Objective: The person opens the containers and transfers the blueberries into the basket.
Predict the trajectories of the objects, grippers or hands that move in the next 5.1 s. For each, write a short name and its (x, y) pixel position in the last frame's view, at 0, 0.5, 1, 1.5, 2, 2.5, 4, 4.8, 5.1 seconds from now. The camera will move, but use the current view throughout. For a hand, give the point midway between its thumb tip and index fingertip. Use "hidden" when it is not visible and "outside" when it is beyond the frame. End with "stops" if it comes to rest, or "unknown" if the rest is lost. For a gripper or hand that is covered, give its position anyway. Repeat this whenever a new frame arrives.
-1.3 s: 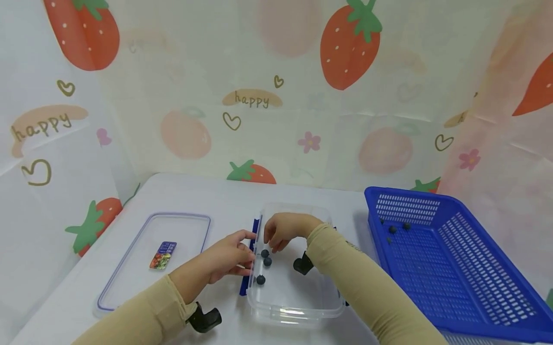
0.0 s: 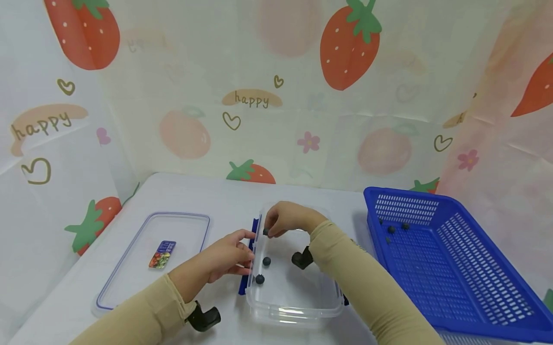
blueberry: (266, 232) (296, 196) (366, 183) (391, 206) (389, 215) hidden hidden hidden hidden
right hand: (266, 229) (294, 197) (356, 187) (382, 206) (381, 213) (371, 197) (265, 244) (264, 250) (264, 250)

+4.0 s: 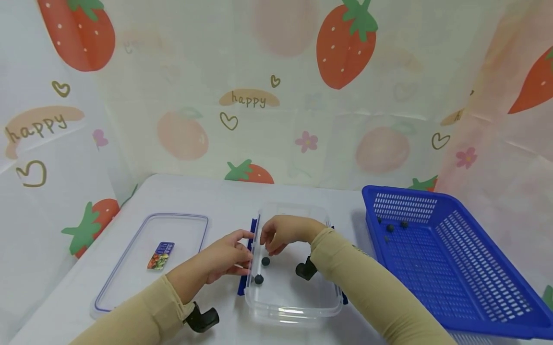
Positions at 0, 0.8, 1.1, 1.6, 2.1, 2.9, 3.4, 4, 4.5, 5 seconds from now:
blueberry: (265, 261) (262, 257) (261, 255) (261, 250) (263, 240) (337, 196) (389, 203) hidden hidden hidden
right hand: (263, 244) (263, 250) (262, 250) (261, 244) (263, 236) (331, 196) (380, 202) (383, 208) (367, 196) (305, 204)

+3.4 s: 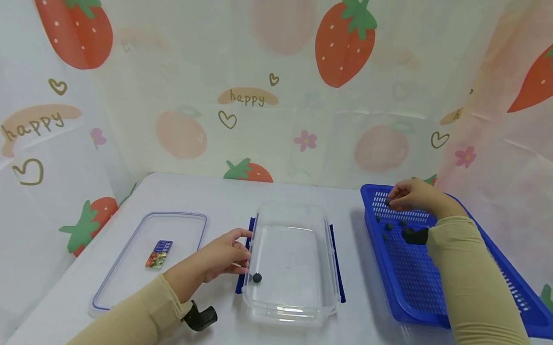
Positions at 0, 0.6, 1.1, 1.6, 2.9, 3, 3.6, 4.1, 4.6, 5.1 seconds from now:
blueberry: (257, 277) (257, 277) (257, 277) (257, 277) (257, 277) (257, 277) (257, 275) (260, 251) (260, 240) (281, 208)
right hand: (379, 201) (382, 207) (366, 195) (304, 203) (259, 261) (259, 263) (258, 265) (259, 245) (258, 236) (278, 209)

